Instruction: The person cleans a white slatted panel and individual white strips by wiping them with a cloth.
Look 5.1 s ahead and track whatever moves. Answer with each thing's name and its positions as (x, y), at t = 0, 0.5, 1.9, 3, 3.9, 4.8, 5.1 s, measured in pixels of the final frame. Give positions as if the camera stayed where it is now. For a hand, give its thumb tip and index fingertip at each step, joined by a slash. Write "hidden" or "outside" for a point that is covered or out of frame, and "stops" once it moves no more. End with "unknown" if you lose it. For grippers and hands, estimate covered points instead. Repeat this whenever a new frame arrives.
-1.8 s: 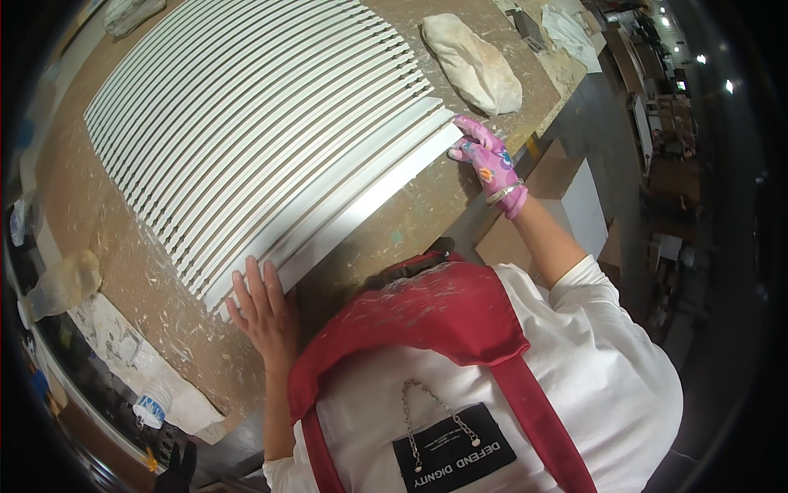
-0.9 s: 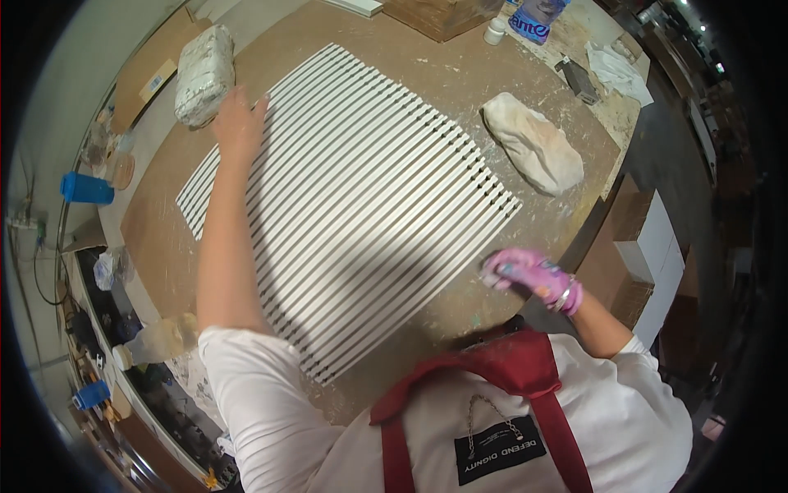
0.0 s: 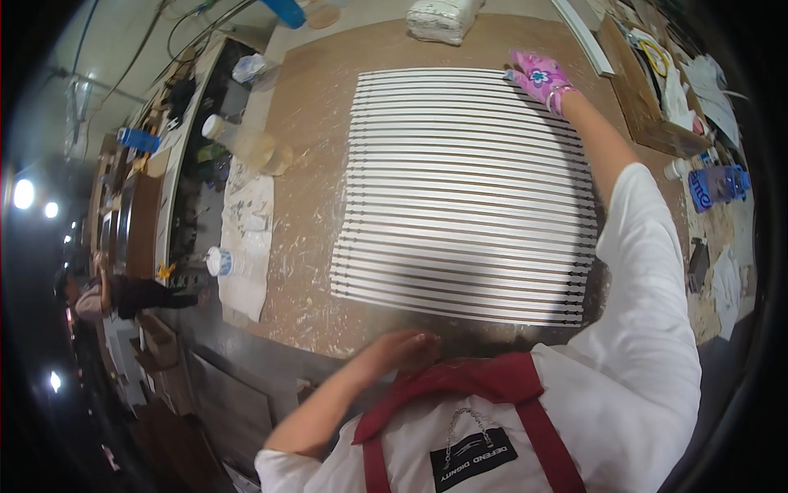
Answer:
panel of white slats: (465, 191) (462, 192) (479, 173) (468, 172) (472, 169) (464, 174) (459, 175)
left hand: (423, 337)/(433, 337) (378, 256)/(384, 263) (396, 68)/(383, 54) (387, 56)/(377, 47) (381, 58)/(372, 49) (381, 133)/(372, 116) (382, 125)/(370, 97)
right hand: (512, 71)/(516, 55) (548, 111)/(564, 109) (528, 77)/(542, 52) (521, 65)/(523, 46) (598, 112)/(598, 98) (562, 122)/(569, 109) (561, 113)/(568, 92)

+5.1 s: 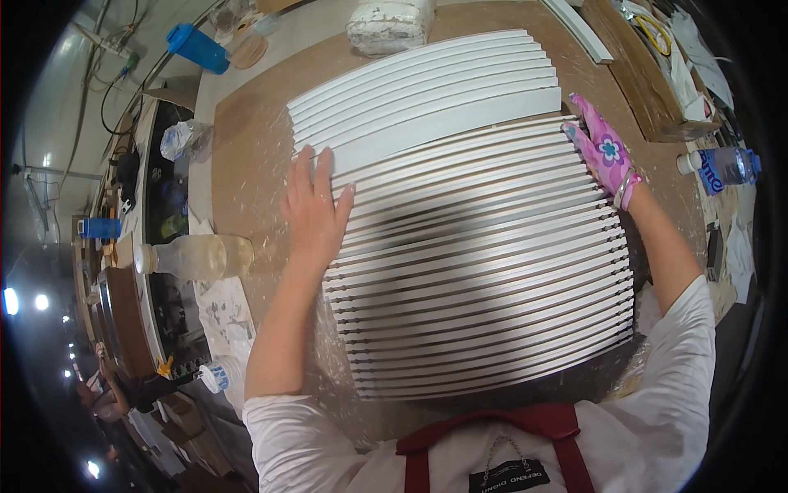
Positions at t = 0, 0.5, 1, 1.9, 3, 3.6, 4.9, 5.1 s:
panel of white slats: (456, 222) (456, 221) (464, 223) (481, 227) (472, 220) (475, 219) (459, 191) (468, 198)
white strip: hidden hidden hidden (490, 348) (499, 331) (503, 358) (500, 340) (502, 335)
left hand: (349, 190)/(326, 155) (343, 170)/(318, 141) unknown
right hand: (571, 127)/(574, 97) (554, 108)/(564, 94) (657, 256)/(662, 221) (610, 321)/(628, 289) (621, 288)/(624, 273) (614, 327)/(623, 304) (484, 365)/(481, 353) (480, 377)/(477, 357)

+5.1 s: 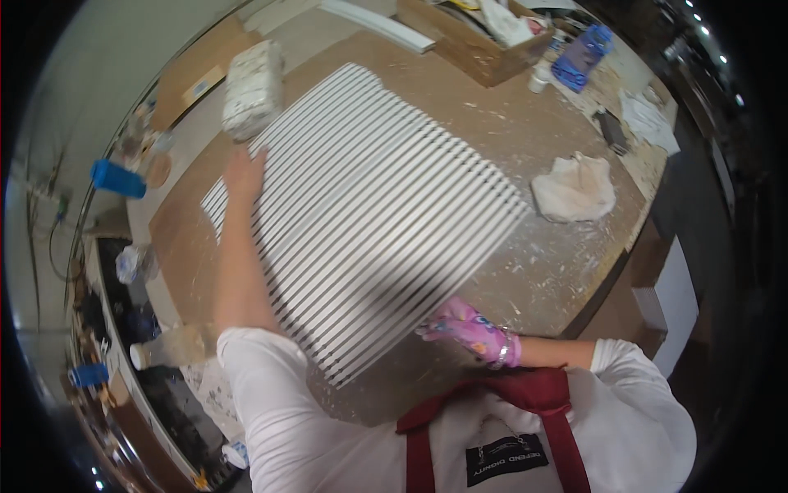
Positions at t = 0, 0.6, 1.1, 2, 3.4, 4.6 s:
panel of white slats: (363, 216) (355, 198) (337, 212) (341, 197) stops
off-white cloth: (574, 189) (568, 177) (574, 128) stops
small white sanding block: (236, 409) (236, 409) (236, 409) hidden (506, 263) (522, 212)
white strip: (437, 302) (444, 281) (425, 287) (416, 288) (416, 288) (455, 309)
left hand: (263, 149)/(246, 149) (353, 329)/(324, 288) (376, 331)/(348, 303) (236, 388)/(227, 379) (349, 382)/(313, 365) (447, 331)/(435, 311)
right hand: (435, 342)/(425, 328) (568, 201)/(568, 172) (502, 163)/(495, 131) (474, 346)/(453, 331) (540, 274)/(509, 276) (534, 220)/(529, 197)

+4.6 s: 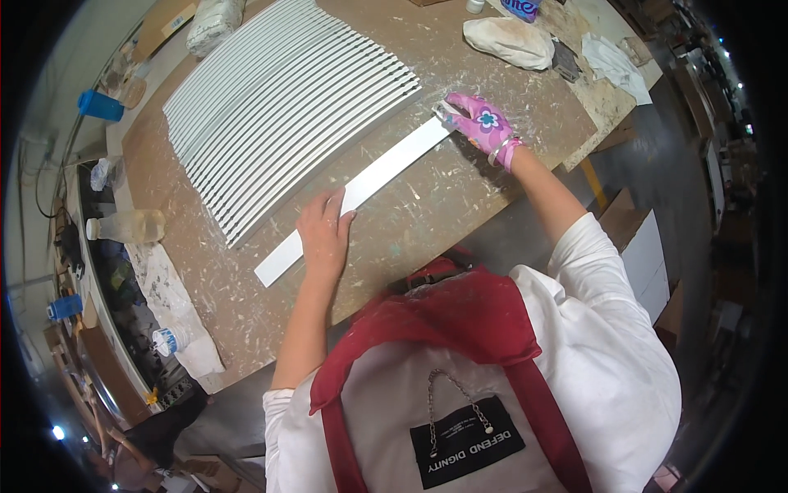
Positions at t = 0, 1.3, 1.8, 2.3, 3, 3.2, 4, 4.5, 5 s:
off-white cloth: (508, 42) (508, 42) (521, 52) (477, 74) (481, 117) (463, 79) (244, 307) (234, 288) (423, 100)
small white sanding block: (445, 115) (299, 166) (615, 181) (411, 230) (321, 249) (316, 246) (375, 215) (368, 224) (308, 267)
white strip: (357, 191) (354, 238) (427, 187) (427, 187) (390, 215) (388, 208) (363, 236) (380, 224) (390, 207)
left hand: (351, 215)/(339, 192) (383, 236)/(370, 213) (521, 41)/(497, 8) (474, 66)/(457, 54) (463, 131)/(458, 100) (460, 99)/(447, 67) (245, 317)/(220, 318) (231, 292)/(213, 292) (402, 112)/(419, 82)
right hand: (451, 117)/(451, 99) (302, 191)/(286, 160) (615, 197)/(605, 180) (479, 212)/(460, 186) (373, 242)/(348, 215) (371, 239)/(351, 215) (386, 225)/(367, 197) (382, 233)/(361, 208) (373, 248)/(361, 228)

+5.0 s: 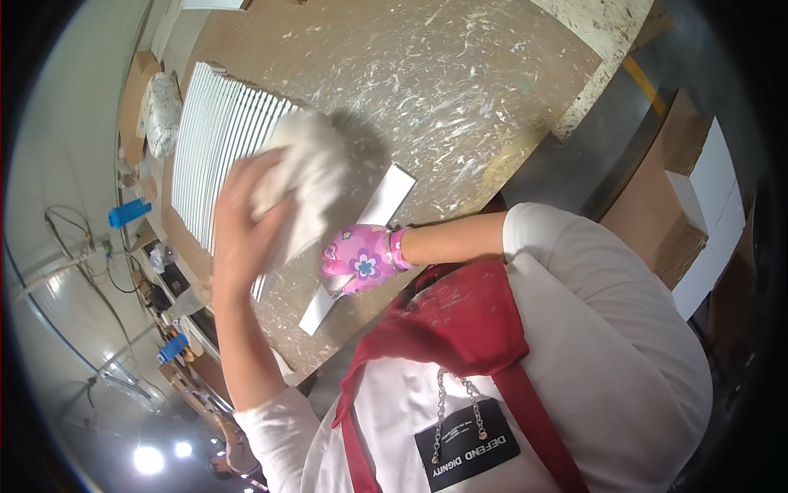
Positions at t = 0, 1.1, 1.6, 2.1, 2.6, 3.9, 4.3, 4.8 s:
off-white cloth: (302, 179) (332, 122) (228, 328) (272, 327) (272, 327) (272, 327) (275, 328) (282, 324)
small white sanding block: (335, 281) (333, 290) (323, 213) (411, 102) (411, 111) (278, 308) (340, 207) (335, 226)
white strip: (357, 244) (356, 249) (342, 266) (339, 273) (321, 247) (346, 265) (359, 250) (388, 211)
left hand: (288, 205)/(288, 161) (339, 163)/(353, 153) (244, 339)/(234, 326) (346, 296)/(324, 278) (328, 264)/(310, 249) (355, 249)/(344, 235) (275, 329)/(268, 330) (278, 322)/(254, 316)
right hand: (349, 289)/(338, 271) (348, 295)/(331, 275) (335, 216)/(321, 196) (417, 94)/(414, 83) (410, 111)/(405, 89) (290, 314)/(284, 302) (341, 211)/(328, 192) (345, 234)/(330, 213)

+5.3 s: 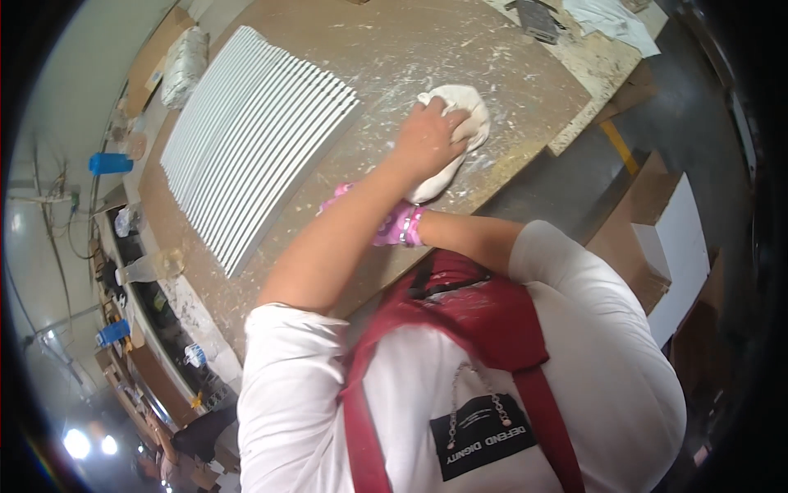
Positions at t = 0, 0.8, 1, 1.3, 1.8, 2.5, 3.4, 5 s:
off-white cloth: (453, 133) (230, 296) (226, 306) (226, 306) (226, 306) (226, 306) (226, 306) (212, 265)
small white sanding block: (346, 208) (349, 226) (395, 145) (485, 104) (484, 107) (489, 173) (249, 289) (326, 229)
white strip: (391, 221) (401, 228) (401, 234) stops
white strip: (289, 181) (289, 181) (289, 181) (302, 186) (318, 205) (366, 234) (349, 258) (363, 244)
left hand: (462, 143)/(465, 115) (217, 289)/(193, 284) (273, 243)/(241, 223) (295, 243)/(274, 218) (303, 243)/(287, 219) (351, 268)/(335, 243) (375, 261)/(355, 238) (210, 266)/(200, 252)
right hand: (343, 239)/(325, 210) (357, 237)/(344, 206) (405, 148)/(402, 124) (499, 102)/(491, 95) (499, 107)/(491, 99) (495, 183)/(489, 160) (253, 297)/(254, 286) (333, 242)/(324, 214)

